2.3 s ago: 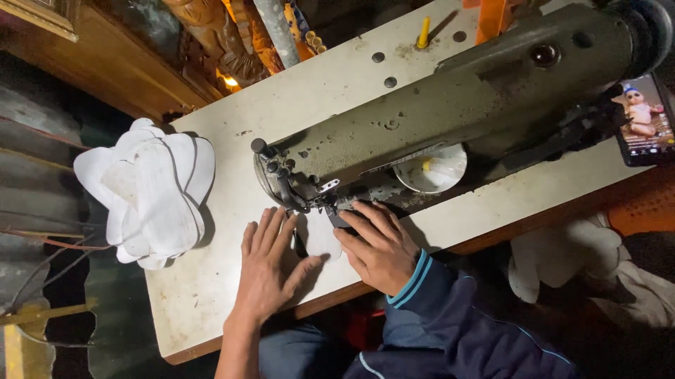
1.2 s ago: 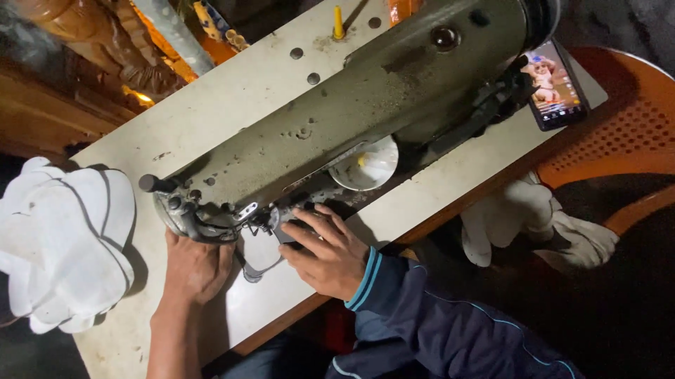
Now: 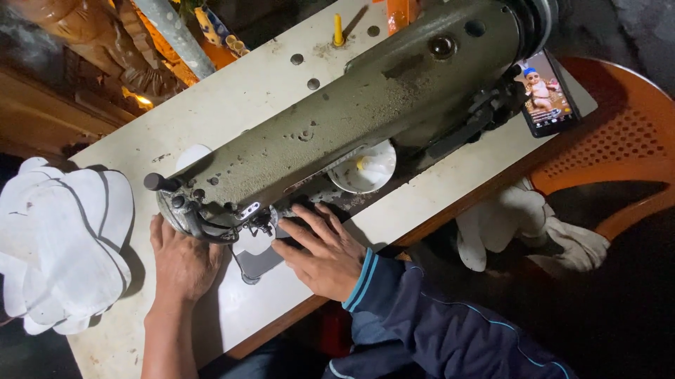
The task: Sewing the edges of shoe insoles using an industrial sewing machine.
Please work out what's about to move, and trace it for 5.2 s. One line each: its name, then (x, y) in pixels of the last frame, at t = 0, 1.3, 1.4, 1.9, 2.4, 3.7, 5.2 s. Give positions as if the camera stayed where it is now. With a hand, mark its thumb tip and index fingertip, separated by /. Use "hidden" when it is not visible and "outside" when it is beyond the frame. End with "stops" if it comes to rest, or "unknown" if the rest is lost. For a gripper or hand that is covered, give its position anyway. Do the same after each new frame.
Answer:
white shoe insole: (247, 240) (222, 264) (230, 268) (259, 278) (266, 275) (259, 267) (252, 251)
left hand: (221, 236)/(212, 225) (246, 307)/(226, 279) (252, 311)/(233, 284) (284, 321)/(263, 301) (292, 332)/(267, 302) (275, 319)/(256, 294) (265, 297)/(247, 272)
right hand: (289, 270)/(274, 244) (286, 257)/(276, 240) (286, 257)/(276, 240) (284, 259)/(277, 243) (287, 264)/(279, 247) stops

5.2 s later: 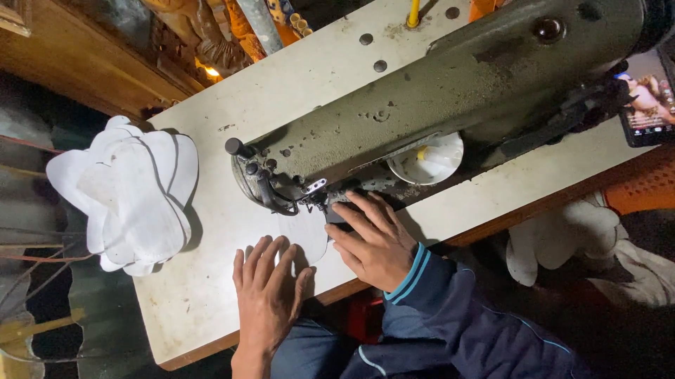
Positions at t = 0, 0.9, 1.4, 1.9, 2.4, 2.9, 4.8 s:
white shoe insole: (302, 227) (301, 221) (293, 219) (270, 205) (261, 212) (281, 229) hidden
left hand: (309, 274)/(295, 247) (294, 251)/(284, 219) (298, 243)/(280, 200) (297, 242)/(276, 212) (295, 247)/(275, 217) (303, 270)/(281, 243) unknown
right hand: (336, 243)/(329, 229) (333, 245)/(323, 219) (333, 246)/(321, 220) (333, 247)/(323, 221) (332, 244)/(325, 217) (341, 253)/(339, 227) (605, 286)/(603, 283)

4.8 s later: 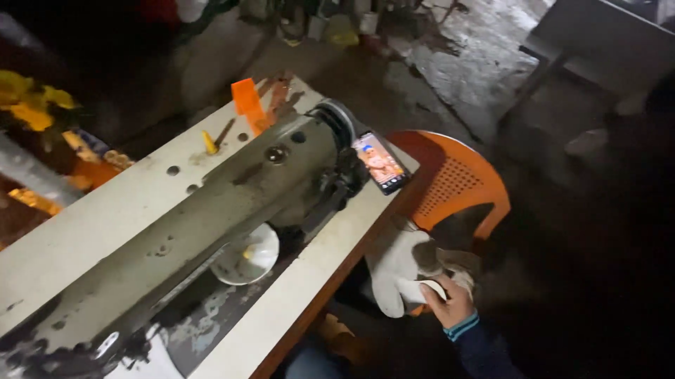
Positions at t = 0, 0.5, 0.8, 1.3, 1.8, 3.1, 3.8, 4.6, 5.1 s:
white shoe insole: hidden hidden hidden outside outside outside outside (101, 347) (93, 347)
white shoe insole: (420, 290) (368, 333) (322, 371) outside outside outside outside outside outside
right hand: (423, 288)/(423, 286) outside unknown

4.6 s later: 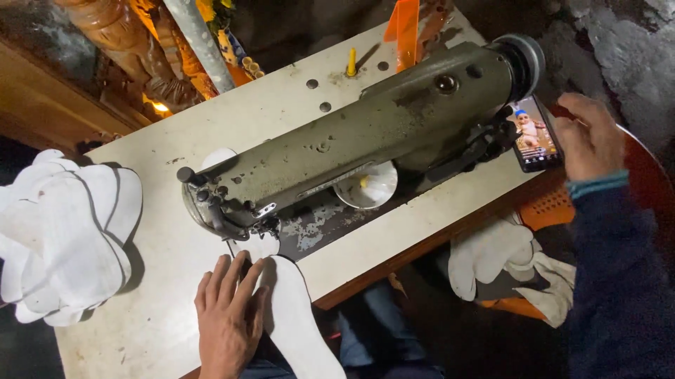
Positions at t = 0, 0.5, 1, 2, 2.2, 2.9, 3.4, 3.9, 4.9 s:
white shoe insole: (241, 211) (236, 208) (229, 200) (223, 189) (223, 186) (215, 174) (173, 207) (166, 227) (10, 272)
white shoe insole: (296, 324) (295, 321) (296, 318) (288, 307) (285, 305) (276, 294) (274, 287) (275, 280) (265, 271)
left hand: (265, 292)/(260, 264) (262, 295)/(263, 266) (264, 286)/(260, 259) (254, 270)/(253, 246) (252, 266)/(252, 244) (227, 247)/(221, 245) (205, 249)/(174, 251) (175, 279)/(167, 260) (48, 308)/(5, 304)
right hand: (565, 122)/(560, 102) (523, 132)/(534, 120) (545, 191)/(543, 173) (298, 299)/(287, 278) (298, 297)/(283, 275) (309, 320)/(285, 266) (311, 333)/(286, 274) (311, 343)/(286, 271) (294, 336)/(282, 277)

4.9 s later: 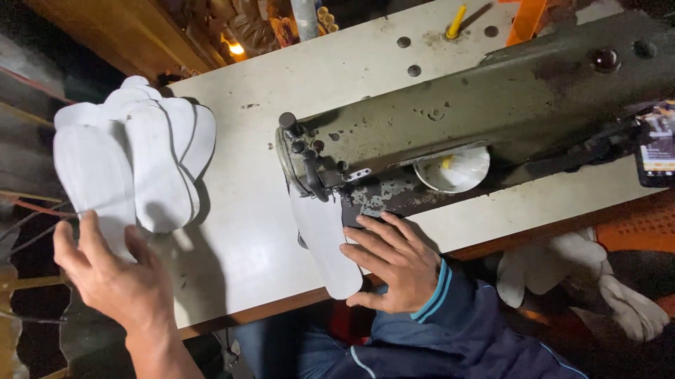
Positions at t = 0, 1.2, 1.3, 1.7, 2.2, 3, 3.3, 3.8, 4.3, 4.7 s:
white shoe insole: (97, 187) (103, 211) stops
white shoe insole: (325, 237) (319, 232) (315, 230) (314, 227) (313, 223) (317, 221) (321, 220) (326, 222) (324, 217) (321, 214)
left hand: (127, 228)/(93, 216) (329, 286)/(307, 241) (324, 284)/(308, 244) (324, 279)/(309, 240) (323, 275)/(306, 235) (320, 263)/(305, 219) (323, 258)/(308, 215) (332, 253)/(312, 214) (331, 248)/(307, 206) (328, 241)/(306, 201)

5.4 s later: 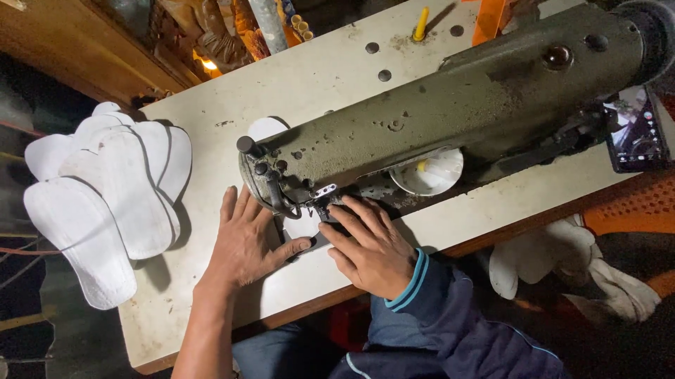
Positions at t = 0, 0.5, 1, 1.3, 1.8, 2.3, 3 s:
white shoe insole: (297, 219) (292, 214) (285, 208) (261, 194) (252, 237) (303, 245) (310, 258)
left hand: (311, 246)/(286, 185) (308, 241)/(280, 183) (306, 237)/(276, 187) (297, 236)/(268, 203) (306, 272)/(277, 229) (329, 294)/(313, 266) (322, 324)/(307, 284)
right hand: (332, 250)/(321, 227) (332, 253)/(321, 226) (324, 263)/(320, 225) (324, 266)/(319, 224) (320, 264)/(320, 223) (326, 265)/(323, 238) (504, 276)/(512, 258)

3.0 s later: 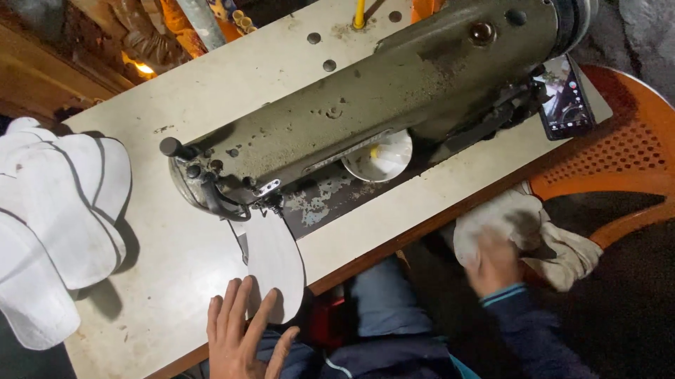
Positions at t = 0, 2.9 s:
white shoe insole: (274, 263) (263, 245)
left hand: (294, 329)/(274, 291) (276, 285)/(240, 233)
right hand: (468, 253)/(474, 234) (507, 197)/(504, 200)

